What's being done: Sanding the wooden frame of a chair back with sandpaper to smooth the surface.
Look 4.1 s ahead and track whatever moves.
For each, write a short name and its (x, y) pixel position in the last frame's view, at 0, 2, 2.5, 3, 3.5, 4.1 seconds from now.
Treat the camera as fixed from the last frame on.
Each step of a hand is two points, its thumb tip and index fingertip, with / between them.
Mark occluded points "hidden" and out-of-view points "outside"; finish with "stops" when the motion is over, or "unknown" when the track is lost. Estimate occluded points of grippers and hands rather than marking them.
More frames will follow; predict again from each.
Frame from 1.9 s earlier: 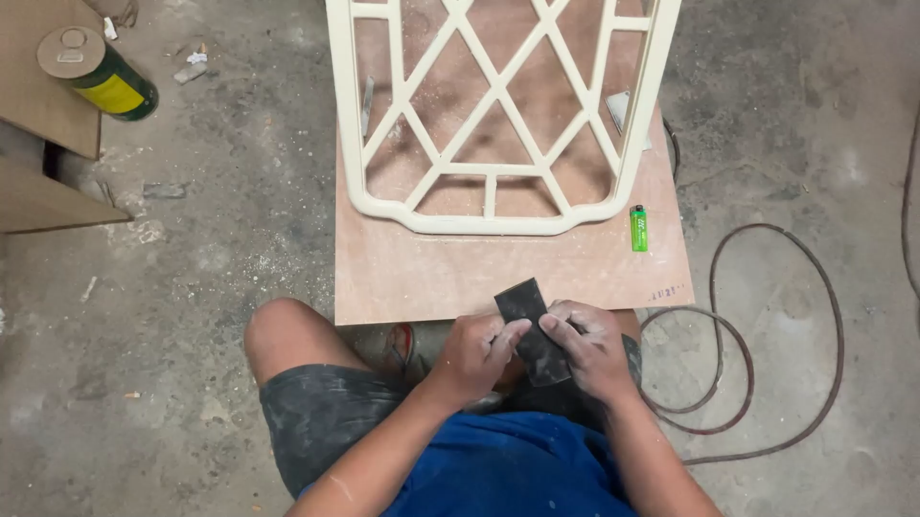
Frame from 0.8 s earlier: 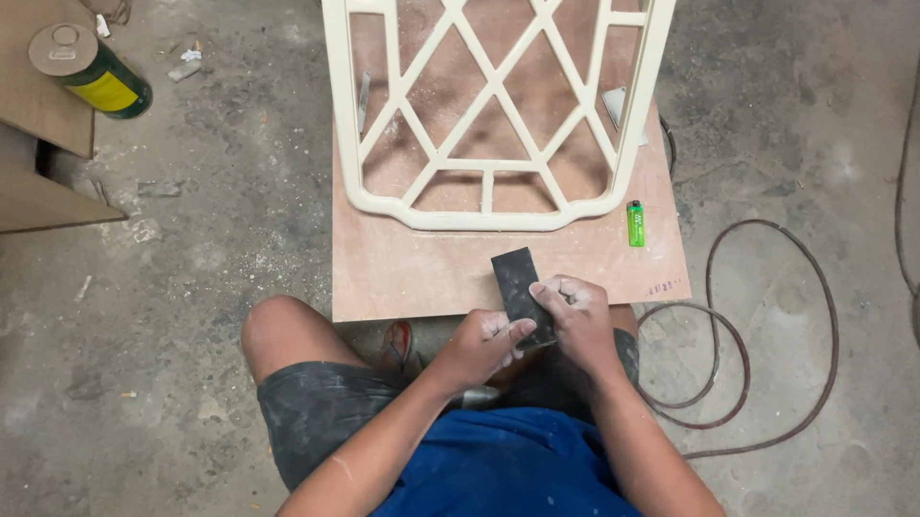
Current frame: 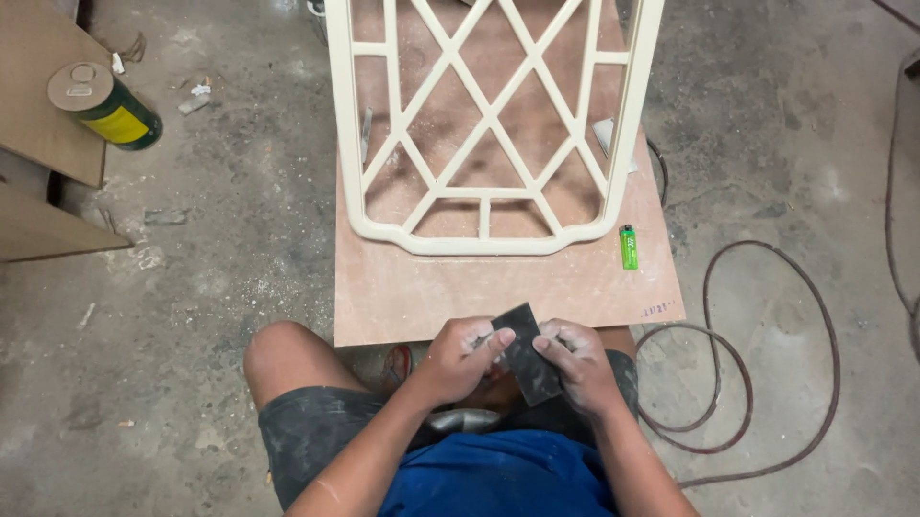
black folded sandpaper: (526, 353) (466, 311) (488, 180) (521, 79) (529, 67) (575, 132)
cigarette: hidden hidden (679, 183) (641, 164) stops
left hand: (518, 328)/(502, 363) (480, 322)/(481, 290) (493, 188)/(503, 154) (537, 118)/(542, 68) (555, 149)/(547, 61) (587, 196)/(589, 135)
right hand: (528, 334)/(533, 356) outside (635, 180)/(684, 157) (609, 154)/(644, 142) (600, 157)/(639, 141) (597, 157)/(632, 144)

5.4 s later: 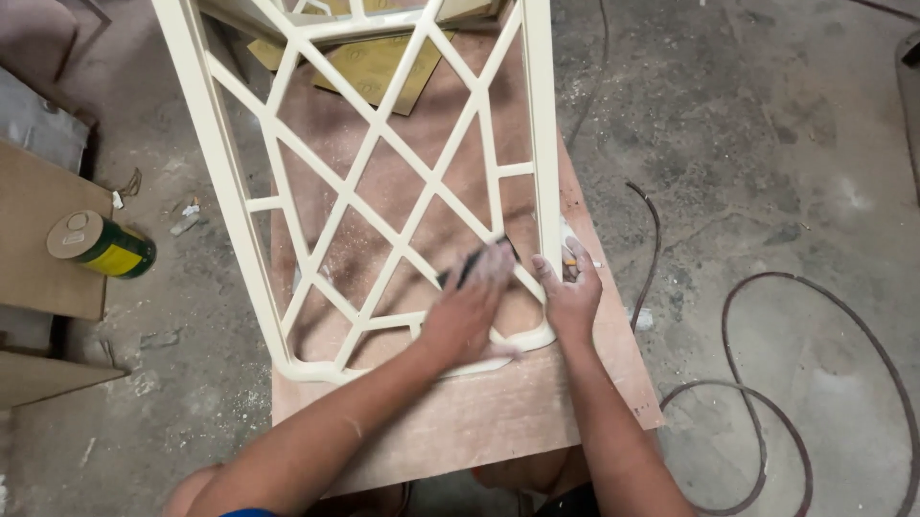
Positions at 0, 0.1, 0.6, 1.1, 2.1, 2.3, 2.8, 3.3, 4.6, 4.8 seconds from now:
black folded sandpaper: (482, 263) (486, 265) (490, 267) (470, 229) (476, 256) (482, 264) (483, 262) (453, 219) (495, 173) (513, 183)
left hand: (518, 348)/(516, 259) (530, 352)/(515, 255) (545, 347)/(518, 251) (538, 311)/(498, 220) (515, 331)/(503, 247) (517, 327)/(515, 263) (519, 341)/(514, 260) (502, 289)/(473, 204) (534, 211)/(514, 167) (559, 227)/(531, 170)
right hand: (535, 258)/(569, 240) (539, 258)/(571, 240) (551, 254)/(572, 240) stops

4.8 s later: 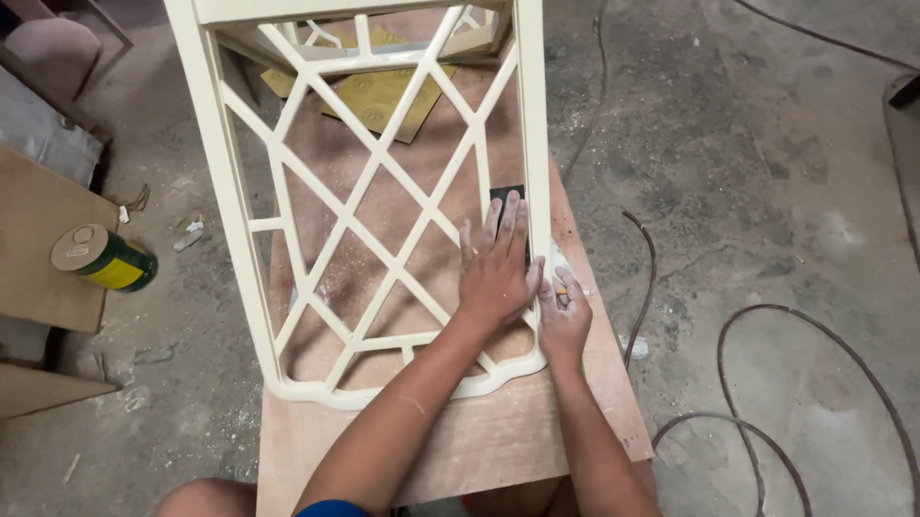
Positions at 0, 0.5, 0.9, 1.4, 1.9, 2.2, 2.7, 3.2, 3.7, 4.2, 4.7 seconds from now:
black folded sandpaper: (506, 214) (511, 209) (505, 186) (499, 200) (506, 213) (498, 236) (496, 221) (507, 198) (505, 238) (497, 231) (498, 168)
left hand: (550, 257)/(524, 201) (584, 272)/(526, 193) (584, 256)/(525, 176) (576, 264)/(516, 182) (575, 272)/(523, 191) (563, 296)/(512, 213) (559, 281)/(511, 197) (576, 269)/(524, 185) (567, 298)/(521, 216) (506, 266)/(512, 219) (550, 207)/(492, 132)

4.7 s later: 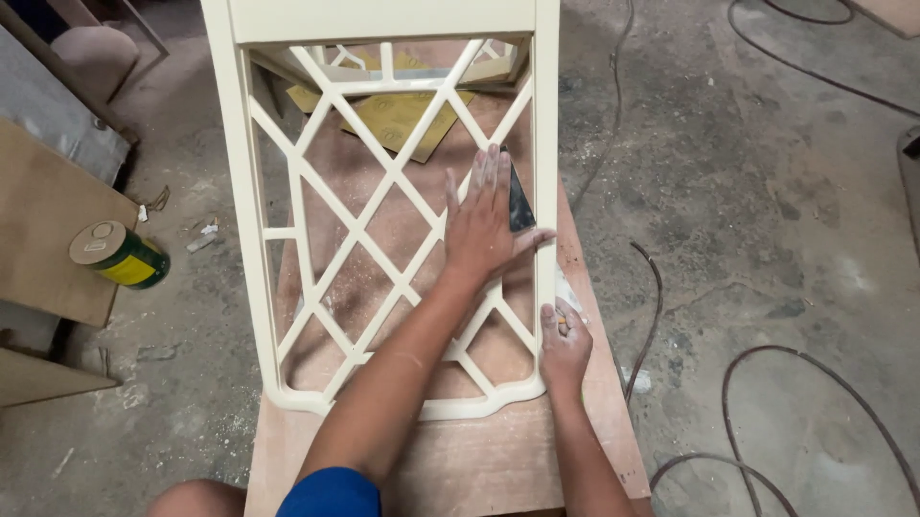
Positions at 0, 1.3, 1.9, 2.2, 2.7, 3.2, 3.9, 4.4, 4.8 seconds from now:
black folded sandpaper: (510, 192) (494, 185) (505, 131) (475, 209) (455, 219) (469, 172) (477, 152) (448, 208) (444, 206)
left hand: (559, 233)/(507, 157) (548, 249)/(497, 156) (559, 207)/(509, 115) (522, 274)/(482, 180) (479, 263)/(465, 198) (517, 252)/(489, 161) (520, 244)/(500, 146) (493, 290)/(470, 197) (461, 248)/(475, 185)

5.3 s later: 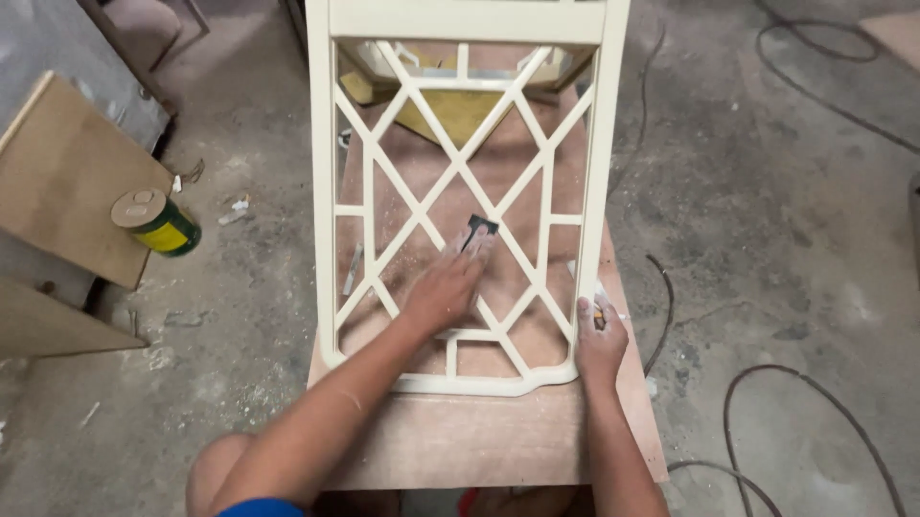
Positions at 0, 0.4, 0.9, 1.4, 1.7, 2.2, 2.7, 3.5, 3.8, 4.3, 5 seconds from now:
black folded sandpaper: (477, 238) (445, 449) outside (443, 460) (545, 397) (553, 317) (556, 318) (555, 304) (559, 305) (551, 299) (550, 294)
cigarette: (601, 316) (631, 384) (373, 480) (279, 369) (264, 309) (302, 313) stops
left hand: (480, 288)/(493, 243) (420, 462)/(455, 420) outside/(390, 472) (280, 388)/(294, 373) (282, 313)/(289, 301) (319, 304)/(322, 308) (321, 303)/(324, 311) stops
right hand: (582, 298)/(596, 295) (601, 384)/(589, 373) outside/(364, 429) (455, 455)/(459, 449) (537, 405)/(554, 397) (525, 342)/(545, 305) (539, 354)/(548, 319) (540, 345)/(545, 308) (542, 346)/(547, 309) (504, 334)/(535, 298) (480, 335)/(534, 289)

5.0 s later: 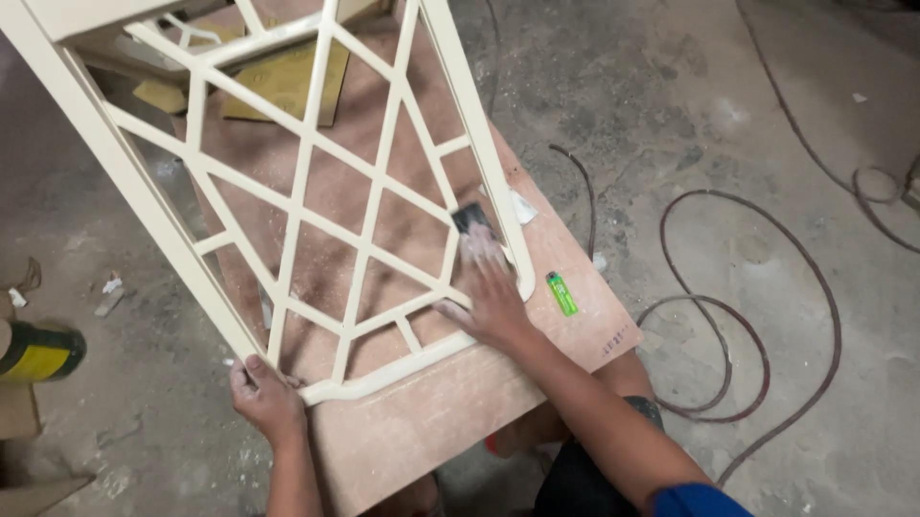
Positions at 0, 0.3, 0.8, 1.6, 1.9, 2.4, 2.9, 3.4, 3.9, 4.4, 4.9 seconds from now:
black folded sandpaper: (476, 230) (486, 235) (463, 214) (454, 217) (477, 230) (441, 211) (445, 214) (486, 232) (472, 218) (483, 499) (497, 433)
cigarette: (236, 365) (235, 363) (236, 360) (234, 363) (234, 361) (235, 362) (229, 358) (235, 361) (236, 370) (415, 471) (430, 417)
left hand: (248, 352)/(262, 359) (250, 352)/(263, 355) (249, 353)/(262, 352) (249, 355)/(259, 351) (252, 354)/(260, 349) (249, 354)/(262, 349) (248, 353)/(257, 349) (252, 354)/(257, 346) (254, 354)/(236, 351) (461, 510)/(425, 451) (486, 454)/(443, 397)
right hand: (428, 302)/(458, 232) (440, 305)/(472, 236) (411, 305)/(447, 224) (407, 311)/(446, 228) (419, 307)/(458, 243) (396, 309)/(435, 224) (418, 318)/(443, 237) (449, 315)/(479, 244) (488, 248)/(476, 228) (490, 500)/(487, 489) (516, 440)/(531, 353)

